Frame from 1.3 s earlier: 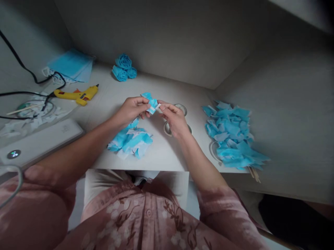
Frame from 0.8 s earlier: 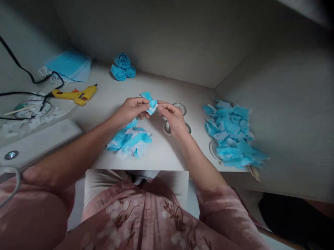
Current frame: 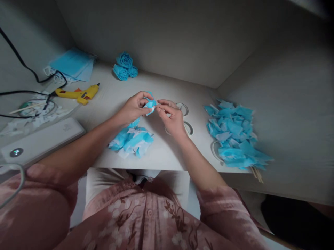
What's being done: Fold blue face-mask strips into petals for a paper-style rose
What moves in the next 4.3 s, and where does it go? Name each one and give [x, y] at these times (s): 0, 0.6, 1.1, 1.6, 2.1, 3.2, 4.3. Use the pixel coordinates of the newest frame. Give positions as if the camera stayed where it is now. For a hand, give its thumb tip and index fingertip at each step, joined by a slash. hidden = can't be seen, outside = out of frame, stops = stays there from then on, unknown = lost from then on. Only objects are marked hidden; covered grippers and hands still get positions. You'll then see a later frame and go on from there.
small folded blue mask petal: [151, 106] [153, 106] [156, 108] [153, 107] [157, 107] [157, 108] [153, 114]
left hand: [154, 111]/[152, 100] [156, 115]/[157, 100] [155, 112]/[157, 98] [154, 109]/[154, 97] [156, 107]/[156, 101] [155, 105]/[154, 108] [154, 111]/[153, 111]
right hand: [156, 107]/[154, 108] [153, 110]/[155, 96] [160, 106]/[160, 95] [162, 104]/[161, 94] [155, 110]/[158, 95] [157, 109]/[160, 95] [152, 112]/[153, 99]

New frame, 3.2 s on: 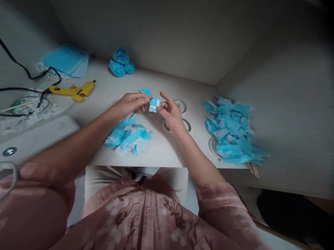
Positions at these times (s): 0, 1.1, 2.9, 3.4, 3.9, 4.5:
small folded blue mask petal: [154, 105] [150, 111] [152, 107] [152, 111] [165, 101] [158, 99]
left hand: [152, 102]/[151, 105] [151, 108]/[150, 108] [149, 109]/[146, 108] [148, 112]/[147, 112] [140, 99]/[143, 99] [138, 97]/[142, 97]
right hand: [154, 106]/[157, 92] [150, 109]/[151, 96] [151, 109]/[152, 94] [156, 105]/[154, 93] [169, 96]/[166, 88] [167, 91]/[162, 88]

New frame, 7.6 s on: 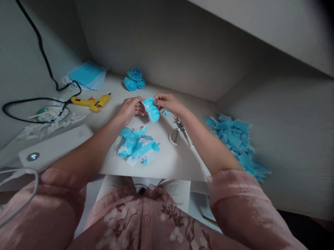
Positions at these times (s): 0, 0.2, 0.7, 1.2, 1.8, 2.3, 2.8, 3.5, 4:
strip of layered blue mask petals: [151, 110] [153, 109] [158, 118] [160, 118] [162, 116] [160, 115] [159, 110] [156, 106] [160, 106]
left hand: [144, 97]/[145, 102] [150, 102]/[147, 105] [153, 109]/[150, 113] [152, 109]/[150, 113] [156, 111]/[152, 114] [153, 110]/[151, 113] [150, 105]/[150, 108] [150, 107]/[149, 96] [154, 112]/[153, 98]
right hand: [151, 102]/[153, 103] [153, 102]/[155, 104] [160, 101]/[156, 100] [163, 100]/[159, 99] [158, 108]/[157, 99] [154, 108]/[155, 98] [156, 108]/[157, 98] [157, 106]/[158, 96] [155, 109]/[156, 97]

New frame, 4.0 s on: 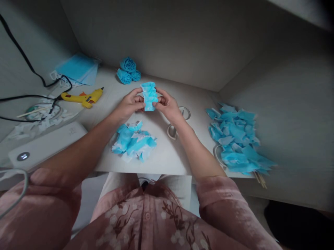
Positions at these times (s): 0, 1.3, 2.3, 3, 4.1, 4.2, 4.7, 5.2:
small folded blue mask petal: [164, 105] [164, 105] [164, 105] [164, 105] [164, 105] [164, 105] [159, 108] [152, 109]
left hand: [149, 106]/[148, 91] [145, 97]/[140, 83] [146, 100]/[144, 103] [146, 100]/[144, 103] [142, 99]/[143, 102] [142, 99]/[143, 102] [142, 98]/[143, 101] [147, 101]/[147, 103]
right hand: [150, 102]/[152, 89] [157, 93]/[158, 82] [154, 95]/[156, 84] [156, 100]/[162, 82] [173, 100]/[168, 97] [172, 100]/[167, 98] [164, 105]/[162, 105] [158, 109]/[158, 110]

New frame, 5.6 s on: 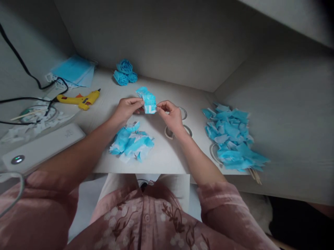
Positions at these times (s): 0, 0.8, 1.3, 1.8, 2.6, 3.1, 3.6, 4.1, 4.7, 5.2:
strip of layered blue mask petals: [147, 97] [149, 99] [151, 99] [153, 102] [153, 102] [153, 100] [147, 94] [149, 96] [151, 98] [156, 100]
left hand: [147, 103]/[146, 104] [149, 105]/[148, 104] [149, 106]/[148, 104] [152, 110]/[150, 108] [152, 110]/[151, 107] [151, 110]/[149, 104] [146, 103]/[144, 98] [147, 105]/[145, 100] [129, 91]/[131, 92] [133, 94]/[134, 94]
right hand: [157, 108]/[157, 108] [156, 108]/[156, 107] [155, 105]/[157, 95] [152, 108]/[155, 95] [153, 107]/[159, 93] [153, 107]/[159, 92] [154, 106]/[155, 96] [155, 106]/[155, 97] [158, 97]/[156, 91] [165, 100]/[162, 96]

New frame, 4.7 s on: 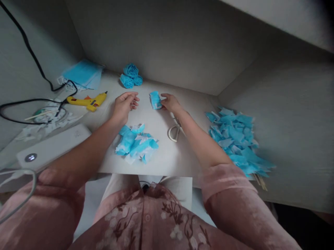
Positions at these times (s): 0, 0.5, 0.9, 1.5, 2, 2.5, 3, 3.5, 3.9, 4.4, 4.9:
blue and white mask piece: hidden hidden hidden hidden [153, 110] [160, 110] [161, 105] [156, 108] [160, 118] [158, 114] [160, 116]
blue mask scrap with white edge: hidden hidden hidden [133, 131] [137, 120] [149, 128] stops
left hand: [135, 94]/[137, 94] [138, 97]/[140, 97] [136, 96]/[138, 96] [139, 96]/[142, 97] [146, 92]/[150, 102] [153, 118]/[155, 101] [146, 90]/[151, 108] [152, 107]/[150, 111] [158, 115]/[154, 117] [155, 110]/[154, 112] [155, 112]/[154, 115]
right hand: [162, 100]/[160, 94] [169, 103]/[166, 98] [164, 97]/[161, 91] [146, 127]/[142, 121] [158, 110]/[159, 111] [167, 106]/[168, 109] [170, 111]/[167, 112] [172, 110]/[168, 107] [163, 112]/[160, 113] [165, 109]/[162, 113] [162, 111]/[159, 115]

